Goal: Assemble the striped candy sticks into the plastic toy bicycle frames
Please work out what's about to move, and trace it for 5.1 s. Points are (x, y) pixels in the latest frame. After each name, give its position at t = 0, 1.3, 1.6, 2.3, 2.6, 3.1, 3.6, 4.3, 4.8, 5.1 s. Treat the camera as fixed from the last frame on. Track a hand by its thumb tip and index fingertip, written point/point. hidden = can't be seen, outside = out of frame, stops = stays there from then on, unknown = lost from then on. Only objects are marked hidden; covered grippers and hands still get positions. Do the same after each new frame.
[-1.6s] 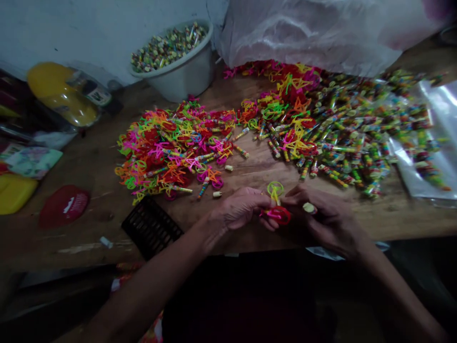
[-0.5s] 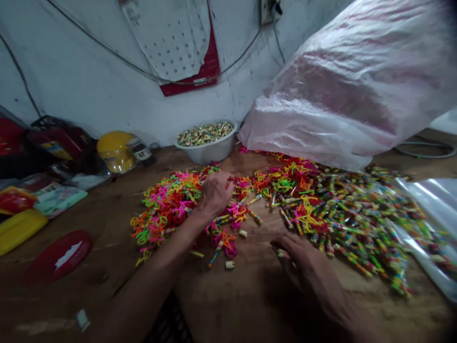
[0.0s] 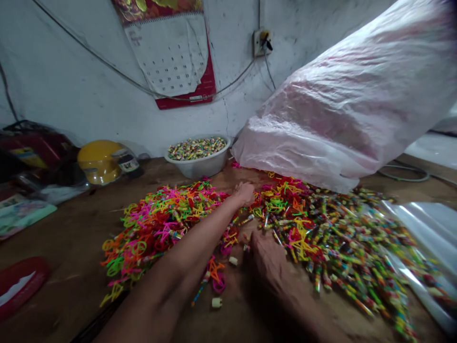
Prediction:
yellow toy bicycle with red wheel: hidden (278, 280) (284, 293) (286, 299) (289, 308) (284, 320) hidden hidden hidden hidden
orange toy bicycle with red wheels: hidden hidden hidden hidden hidden hidden (245, 221) (246, 232) (281, 300) (291, 303)
striped candy stick: (247, 249) (326, 310) (328, 313) (335, 323) (338, 340) outside (316, 328) (324, 319) (330, 300) (314, 315)
striped candy stick: hidden (292, 286) (292, 291) (297, 304) (296, 313) (290, 321) hidden hidden hidden hidden
left hand: (256, 193)/(254, 190) (277, 284)/(280, 284) (287, 294)/(290, 295) (287, 303)/(290, 302) (292, 312)/(294, 311) (293, 332)/(294, 329) (184, 202)/(174, 193) (252, 230)/(250, 232) (287, 310)/(282, 319) (292, 315)/(289, 315)
right hand: (256, 248)/(248, 243) (303, 301)/(295, 283) (304, 304)/(295, 290) (308, 316)/(301, 303) (311, 330)/(302, 316) outside/(293, 337) (302, 316)/(293, 301) (304, 311)/(297, 293) (322, 313)/(310, 282) (309, 321)/(315, 333)

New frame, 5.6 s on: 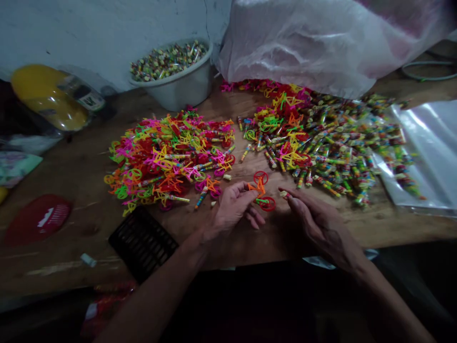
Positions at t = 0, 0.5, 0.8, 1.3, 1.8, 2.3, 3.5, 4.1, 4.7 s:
orange toy bicycle with red wheels: (262, 191) (264, 200) (266, 203) (269, 213) (266, 204) hidden hidden hidden hidden
striped candy stick: (285, 195) (273, 200) (274, 203) (274, 211) (271, 205) hidden hidden hidden hidden
striped candy stick: hidden hidden hidden hidden hidden hidden (260, 178) (283, 172) (282, 183)
left hand: (265, 194)/(263, 194) (266, 201)/(273, 202) (267, 206)/(277, 209) (271, 216)/(280, 217) (266, 199)/(269, 201) unknown
right hand: (290, 201)/(277, 190) (281, 201)/(273, 199) (282, 209)/(276, 203) (285, 220)/(277, 217) (284, 210)/(273, 201) (242, 155)/(237, 155) (270, 185)/(264, 174) (281, 181)/(278, 172) (284, 182)/(272, 188)

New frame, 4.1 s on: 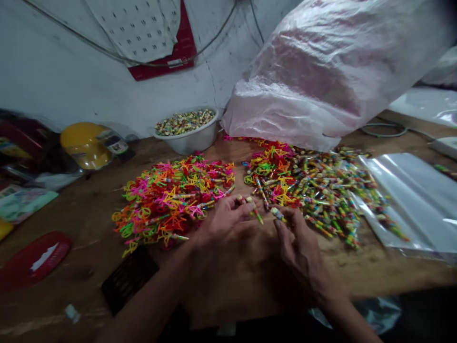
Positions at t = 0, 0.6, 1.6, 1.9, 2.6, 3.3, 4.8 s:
toy bicycle with red and green wheels: hidden hidden (259, 211) (259, 211) (264, 222) (258, 229) (264, 249)
striped candy stick: hidden hidden hidden hidden (281, 221) (275, 223) (273, 248)
striped candy stick: hidden hidden hidden hidden (288, 228) (289, 230) (286, 258)
striped candy stick: (277, 214) (278, 224) (299, 227) (297, 228) (291, 234) (299, 240) (296, 268)
left hand: (259, 203)/(260, 202) (275, 200)/(276, 196) (246, 213)/(254, 203) (252, 217)/(249, 204) (265, 223)/(264, 223) (257, 231)/(264, 229) (265, 248)/(272, 248)
right hand: (276, 222)/(273, 214) (278, 223)/(270, 228) (284, 225)/(280, 223) (281, 225)/(278, 225) (275, 227)/(271, 228) (280, 236)/(270, 225) (284, 268)/(277, 258)

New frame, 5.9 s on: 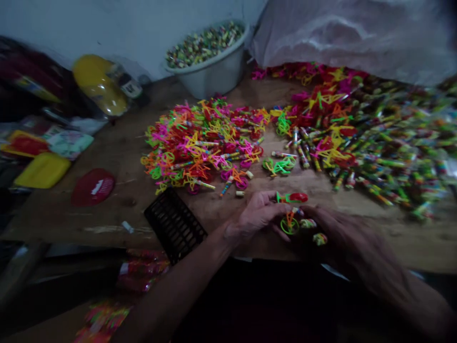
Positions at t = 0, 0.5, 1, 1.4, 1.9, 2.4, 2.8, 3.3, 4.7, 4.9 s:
green toy bicycle: (279, 166) (279, 166) (279, 166) (279, 166) (279, 166) (275, 174) (284, 192) (290, 198) hidden hidden
green toy bicycle with yellow wheel: (281, 121) (281, 121) (281, 121) (281, 121) (281, 121) (281, 121) (281, 121) (281, 121) (282, 115) (278, 112)
striped candy stick: (308, 224) (329, 202) (328, 200) (328, 200) (313, 168) (301, 181) (292, 193) (301, 200) hidden hidden
striped candy stick: (320, 239) (336, 216) (335, 215) (334, 214) (314, 184) (324, 204) (321, 220) (328, 233) (312, 219) (315, 216)
pink toy bicycle with teal candy stick: (231, 181) (231, 181) (232, 180) (154, 123) hidden hidden hidden hidden hidden hidden
left hand: (302, 208)/(297, 207) (177, 113)/(166, 100) (222, 183)/(223, 181) (162, 119)/(152, 110) (283, 169)/(281, 161) (280, 173)/(281, 178) (288, 193)/(299, 193) (294, 198)/(303, 203) (293, 113)/(278, 118) (291, 109)/(280, 115)
right hand: (320, 235)/(300, 210) (314, 203)/(312, 194) unknown

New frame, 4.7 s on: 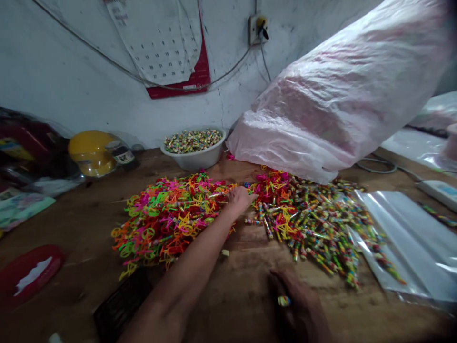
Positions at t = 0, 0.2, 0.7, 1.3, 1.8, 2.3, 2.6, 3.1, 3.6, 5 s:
green toy bicycle with yellow wheel: (251, 193) (248, 191) (250, 238) (262, 243) (264, 259) (265, 266) (264, 268) (266, 273) (252, 248) hidden
striped candy stick: (283, 301) (284, 298) (287, 240) (286, 258) (274, 264) (273, 272) (273, 273) (271, 276) (269, 255) hidden
heap of neon toy bicycles with candy sticks: (171, 217) (171, 217) (171, 217) (171, 217) (171, 217) (171, 217) (171, 217) (171, 217) (171, 217) (164, 210)
left hand: (258, 196)/(248, 197) (256, 195)/(249, 196) (251, 248)/(252, 248) (266, 250)/(265, 250) (265, 263)/(266, 265) (267, 269)/(268, 272) (267, 272)/(272, 273) (270, 275)/(266, 278) (252, 246)/(252, 250) (169, 193)/(169, 185)
right hand: (280, 289)/(270, 273) (281, 286)/(272, 272) (279, 249)/(272, 236) (275, 257)/(270, 251) (279, 265)/(272, 261) (278, 268)/(272, 276) (279, 269)/(274, 278) (276, 271)/(278, 284) (262, 258)/(260, 263) (182, 203)/(182, 190)

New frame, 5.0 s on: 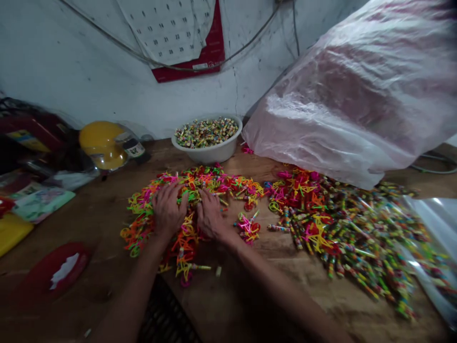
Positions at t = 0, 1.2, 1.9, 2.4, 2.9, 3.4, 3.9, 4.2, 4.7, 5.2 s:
toy bicycle with pink and yellow wheels: hidden (282, 215) (296, 262) (291, 276) (285, 275) (269, 264) (270, 286) (273, 288) (281, 295) (285, 303)
striped candy stick: hidden hidden hidden hidden hidden hidden (282, 294) (290, 291) (290, 298) (296, 306)
heap of neon toy bicycles with candy sticks: (182, 212) (176, 214) (188, 221) stops
left hand: (187, 195)/(186, 186) (236, 201)/(241, 192) (254, 240)/(255, 222) (273, 256)/(272, 239) (287, 276)/(284, 273) (268, 267)/(271, 266) (269, 288)/(269, 287) (272, 291)/(273, 288) (276, 294)/(283, 294) (281, 302)/(288, 303)
right hand: (201, 206)/(201, 191) (286, 226)/(284, 216) (306, 272)/(300, 260) (311, 285)/(299, 269) (328, 285)/(317, 274) (327, 277)/(319, 270) (301, 309)/(286, 288) (299, 302)/(293, 288) (304, 319)/(296, 308) (311, 333)/(302, 320)

